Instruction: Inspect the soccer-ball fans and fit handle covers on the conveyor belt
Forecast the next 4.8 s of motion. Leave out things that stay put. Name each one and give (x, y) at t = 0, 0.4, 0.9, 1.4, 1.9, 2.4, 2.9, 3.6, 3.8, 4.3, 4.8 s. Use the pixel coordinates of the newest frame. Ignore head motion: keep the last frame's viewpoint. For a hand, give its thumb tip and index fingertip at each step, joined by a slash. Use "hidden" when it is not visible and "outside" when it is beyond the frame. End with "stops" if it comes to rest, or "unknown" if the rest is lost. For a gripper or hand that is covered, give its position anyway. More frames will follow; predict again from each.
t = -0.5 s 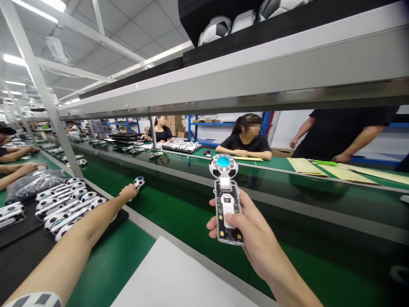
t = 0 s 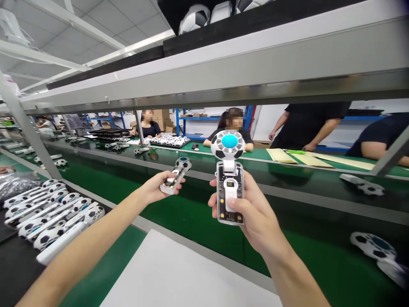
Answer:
soccer-ball handheld fan: (229, 180) (248, 174) (254, 175) (255, 176) (249, 178) (249, 177) (252, 177) (244, 179) (245, 211) (297, 195) (386, 250)
soccer-ball handheld fan: (176, 176) (200, 154) (204, 163) (194, 161) (196, 162) (199, 163) (196, 166) (197, 172) (191, 171) (172, 167) (179, 172)
left hand: (176, 177)/(181, 176) (211, 178)/(204, 151) (218, 188)/(215, 168) (210, 184)/(211, 168) (213, 182)/(213, 169) (217, 183)/(217, 171) (211, 172)/(213, 172) (211, 170)/(213, 171) (210, 173)/(203, 172) (188, 164)/(183, 168) (198, 169)/(192, 171)
right hand: (224, 195)/(225, 167) (242, 189)/(243, 164) (243, 190)/(246, 163) (241, 194)/(246, 163) (239, 187)/(243, 162) (239, 188)/(243, 162) (240, 186)/(245, 163) (239, 181)/(240, 169) (234, 187)/(229, 187) (267, 182)/(262, 180) (295, 198)/(285, 194)

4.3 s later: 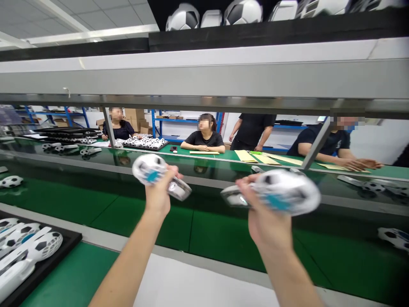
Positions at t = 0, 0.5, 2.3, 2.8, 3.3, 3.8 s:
soccer-ball handheld fan: (272, 194) (333, 231) (266, 226) stops
soccer-ball handheld fan: (161, 177) (168, 182) (223, 225) stops
left hand: (175, 170)/(169, 175) (185, 176)/(178, 178) outside outside unknown
right hand: (251, 185)/(246, 183) (276, 199)/(265, 194) unknown

